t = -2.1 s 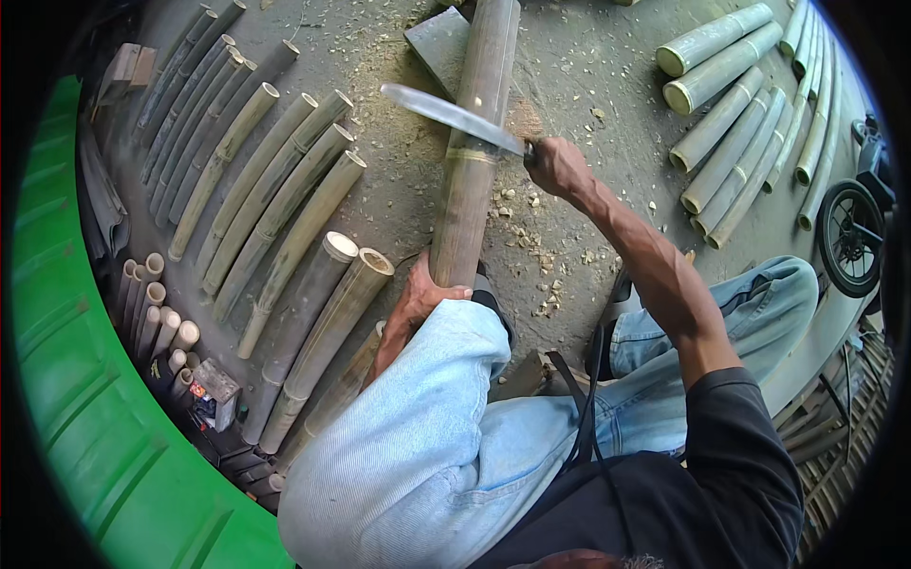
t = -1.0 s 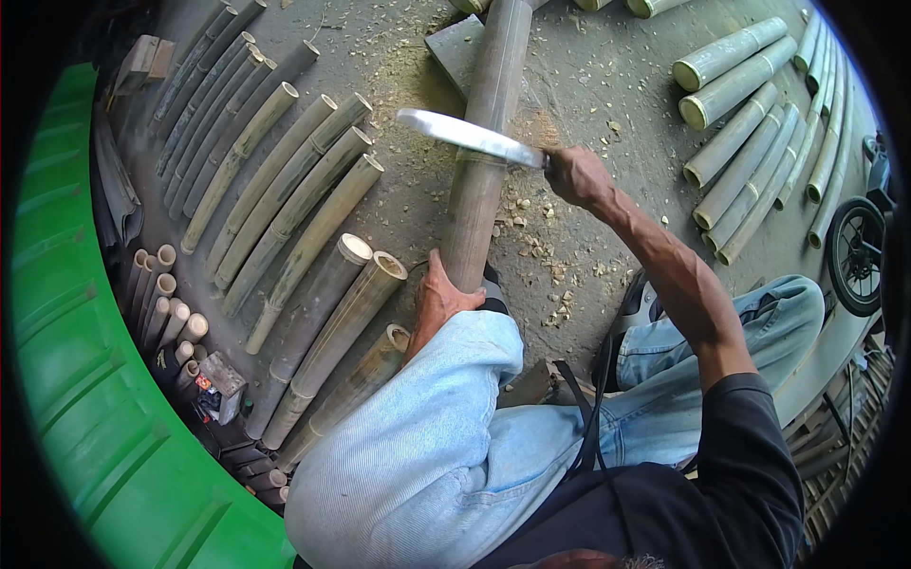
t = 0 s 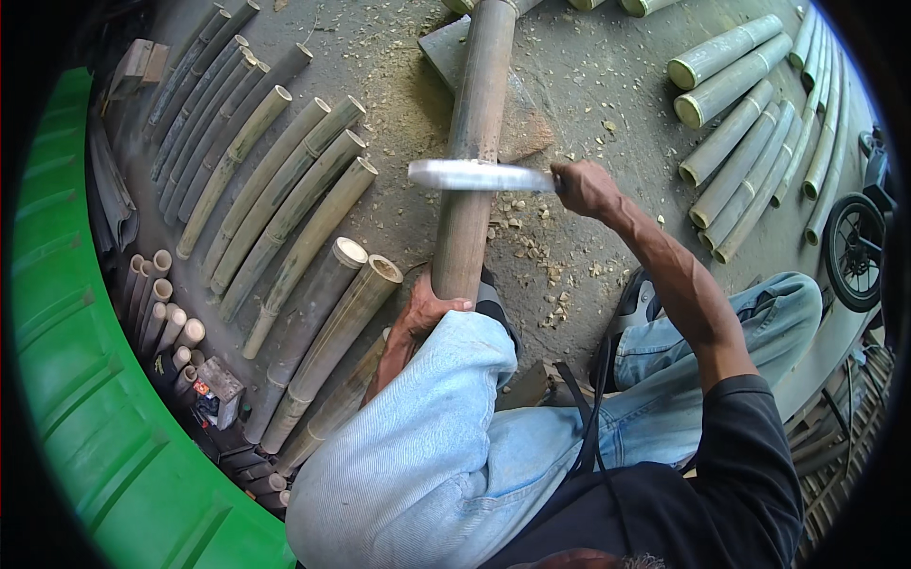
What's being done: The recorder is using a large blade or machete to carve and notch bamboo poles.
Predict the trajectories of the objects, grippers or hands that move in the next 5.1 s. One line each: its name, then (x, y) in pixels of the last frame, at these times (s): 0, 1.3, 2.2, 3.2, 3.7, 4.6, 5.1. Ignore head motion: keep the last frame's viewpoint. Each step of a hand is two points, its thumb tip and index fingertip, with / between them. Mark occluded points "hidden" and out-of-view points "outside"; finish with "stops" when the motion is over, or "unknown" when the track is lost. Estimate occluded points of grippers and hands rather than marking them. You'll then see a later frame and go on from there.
machete with dark handle: (492, 176) (510, 169) (524, 118) (501, 180) (493, 152) (735, 29) (723, 44)
thick brown bamboo pole: hidden (417, 250) (402, 255) (397, 269) (403, 246) (320, 445) (320, 420)
right hand: (554, 186)/(556, 185) (563, 193)/(559, 187) (563, 166)/(568, 163) (557, 180)/(555, 176) (547, 174)/(551, 172) (765, 87)/(772, 75) (752, 99)/(757, 94)

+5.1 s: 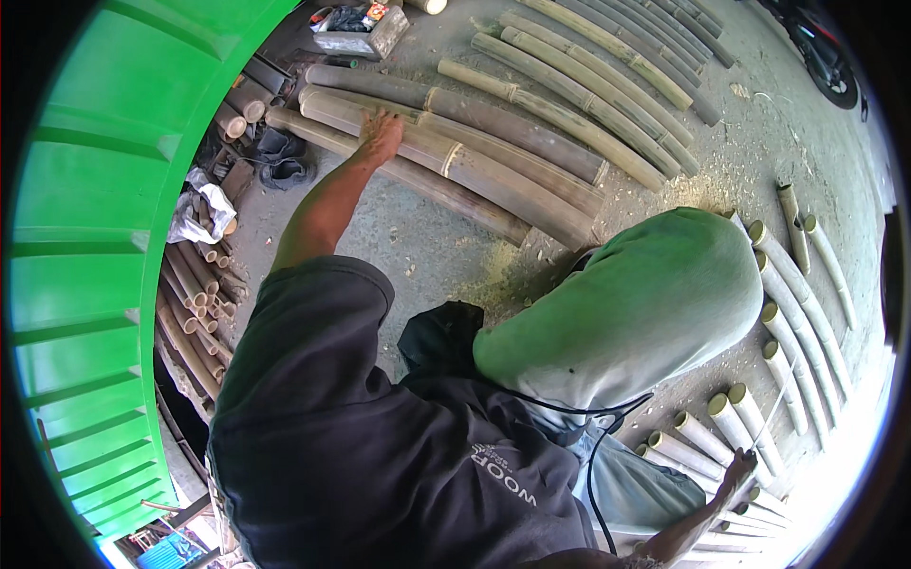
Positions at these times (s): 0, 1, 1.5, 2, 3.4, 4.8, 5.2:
machete with dark handle: (769, 418) (744, 400) (737, 425) (730, 422) (812, 463) (766, 482) (771, 430)
thick brown bamboo pole: (444, 156) (402, 174) stops
left hand: (389, 137)/(397, 118) (594, 270)/(600, 237) (596, 261)/(592, 234) (612, 223)/(608, 196) (709, 279)/(703, 229) (608, 239)/(648, 215) (589, 214)/(599, 175)
right hand: (741, 449)/(745, 453) (730, 428)/(736, 431) (721, 449)/(724, 455) (716, 435)/(725, 440) (774, 478)/(760, 479) (729, 504)/(724, 505) (746, 459)/(750, 462)

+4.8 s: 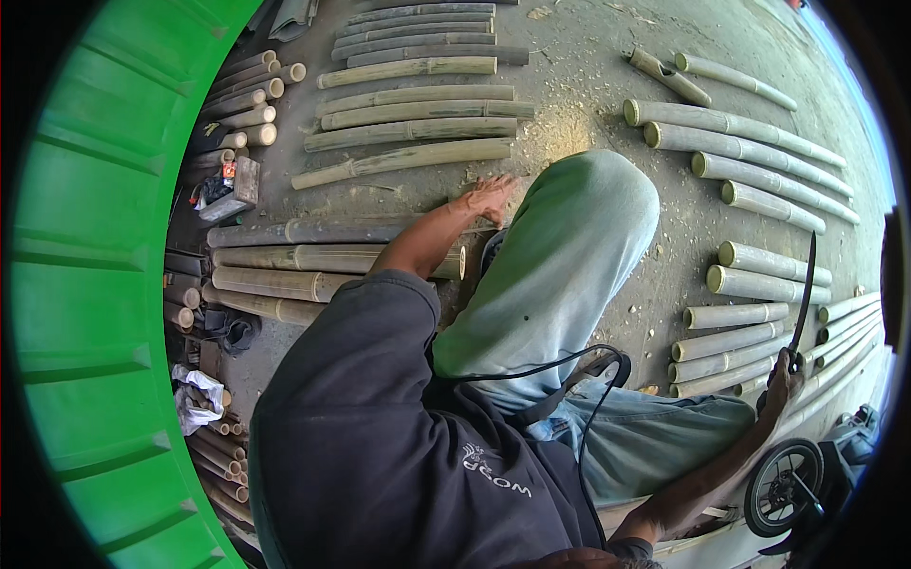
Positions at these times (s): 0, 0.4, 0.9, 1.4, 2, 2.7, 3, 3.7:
machete with dark handle: (806, 299) (772, 253) (749, 224) (702, 280) (651, 225) (612, 207) (624, 221) (616, 216)
slim pale bamboo pole: (401, 159) (401, 159) (401, 159) (401, 159) (448, 37) (583, 112) (594, 124) (595, 132)
left hand: (501, 222)/(520, 176) (455, 218)/(443, 182) (444, 188)/(437, 167) (458, 176)/(459, 155) (472, 14)/outside outside outside outside
right hand: (785, 348)/(782, 352) (769, 297)/(778, 295) (753, 280)/(761, 268) (705, 324)/(707, 324) (636, 266)/(637, 270) (593, 248)/(600, 249) (606, 250)/(608, 249) (605, 248)/(604, 248)

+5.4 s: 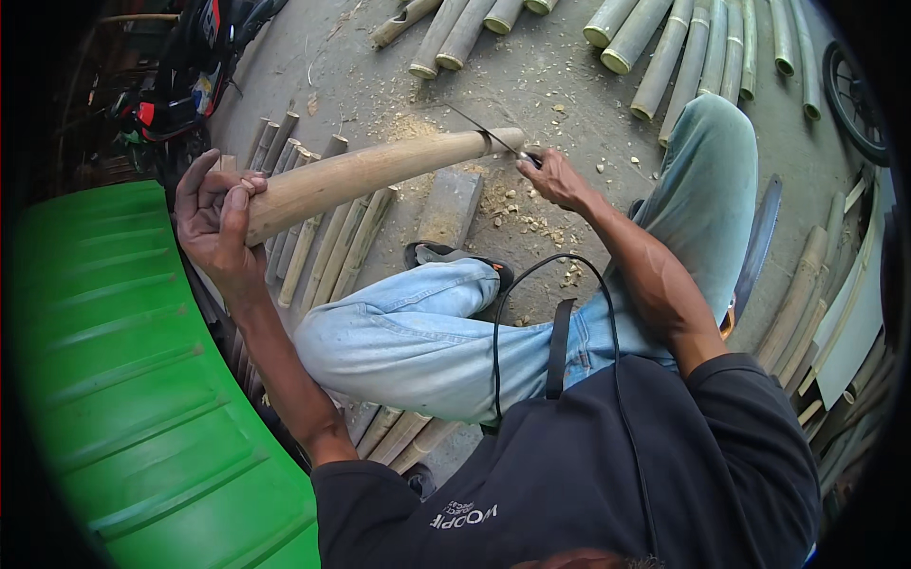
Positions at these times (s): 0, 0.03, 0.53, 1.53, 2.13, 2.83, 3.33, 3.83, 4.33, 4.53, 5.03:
machete with dark handle: (491, 134) (505, 139) (463, 154) (451, 160) (473, 157) (497, 156) (513, 152) (452, 155) (501, 157) (487, 146) (458, 158)
slim pale bamboo pole: (387, 164) (386, 163) (373, 167) (374, 173) (381, 172) (377, 160) (378, 151) (368, 161) (378, 164) (380, 158) (374, 169)
left hand: (237, 193)/(214, 156) (237, 189)/(214, 152) (218, 184)/(209, 186) (218, 192)/(208, 189) (223, 190)/(204, 165) (220, 172)/(220, 173) (223, 174)/(215, 156) (222, 179)/(212, 162) (224, 175)/(218, 169) (227, 179)/(217, 171) (231, 191)/(217, 173)
right hand: (519, 168)/(528, 176) (524, 168)/(534, 177) (500, 192)/(515, 192) (497, 195)/(504, 192) (505, 187)/(513, 186) (521, 183)/(535, 190) (514, 183)/(525, 183) (496, 187)/(503, 185) (511, 181)/(517, 181) (504, 179)/(509, 179) (497, 185)/(506, 187)

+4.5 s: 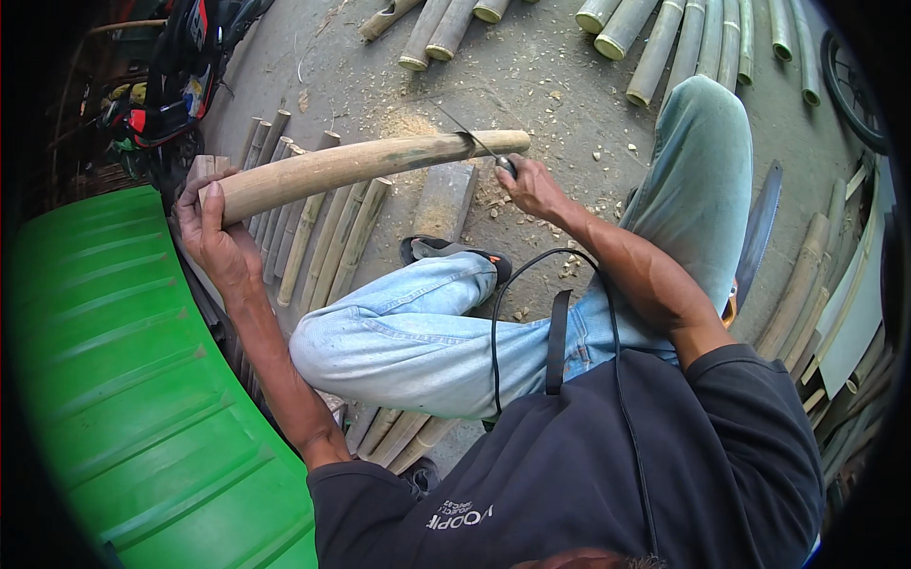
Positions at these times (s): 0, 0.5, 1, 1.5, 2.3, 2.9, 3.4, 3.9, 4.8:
machete with dark handle: (477, 141) (448, 154) (492, 151) (478, 137) (461, 155) (476, 161) (490, 154) (510, 101) (439, 184)
slim pale bamboo pole: (367, 159) (362, 171) (370, 168) (371, 168) (372, 176) (366, 180) (370, 176) (351, 170) (329, 240)
left hand: (213, 192)/(203, 184) (217, 205)/(202, 188) (223, 210)/(208, 186) (230, 221)/(212, 194) (205, 194)/(203, 192) (203, 196)/(205, 198) (205, 196)/(208, 201) (279, 173)/(267, 181) (292, 235)/(291, 246)
right hand: (495, 174)/(502, 173) (489, 179)/(499, 181) (503, 169)/(514, 173) (505, 165)/(515, 170) (492, 185)/(500, 182) (495, 186)/(505, 184) (501, 177)/(512, 178) (531, 154)/(545, 147) (479, 209)/(486, 198)

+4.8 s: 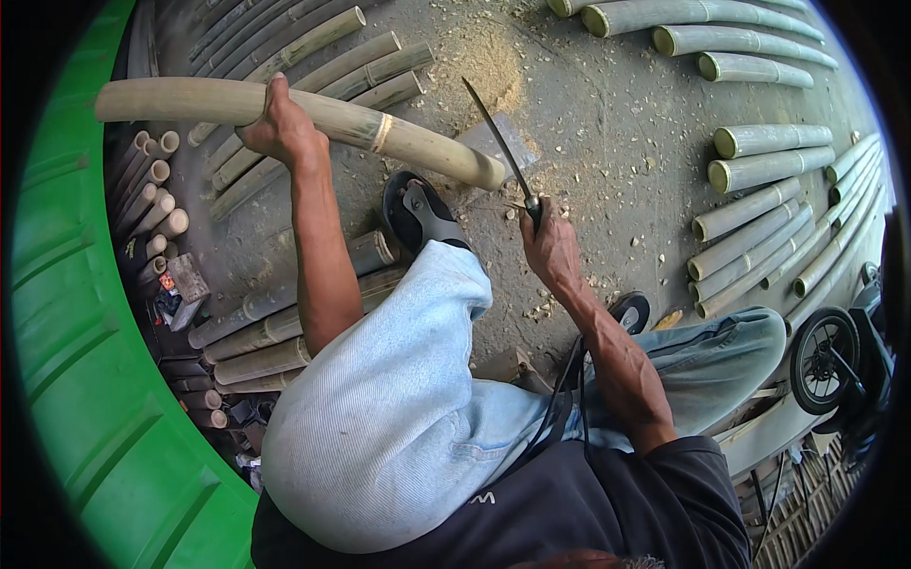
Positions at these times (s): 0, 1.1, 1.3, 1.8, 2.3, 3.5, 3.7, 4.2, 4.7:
machete with dark handle: (503, 147) (504, 149) (498, 115) (501, 130) (506, 109) (500, 160) (503, 118) (501, 119) (496, 134)
slim pale bamboo pole: (320, 114) (327, 99) (326, 105) (317, 122) (317, 119) (317, 130) stops
left hand: (277, 76)/(262, 88) (293, 59)/(280, 66) (288, 64)/(273, 72) (265, 82)/(254, 96) (271, 82)/(255, 94) (261, 89)/(260, 91) (255, 94)/(252, 102) stops

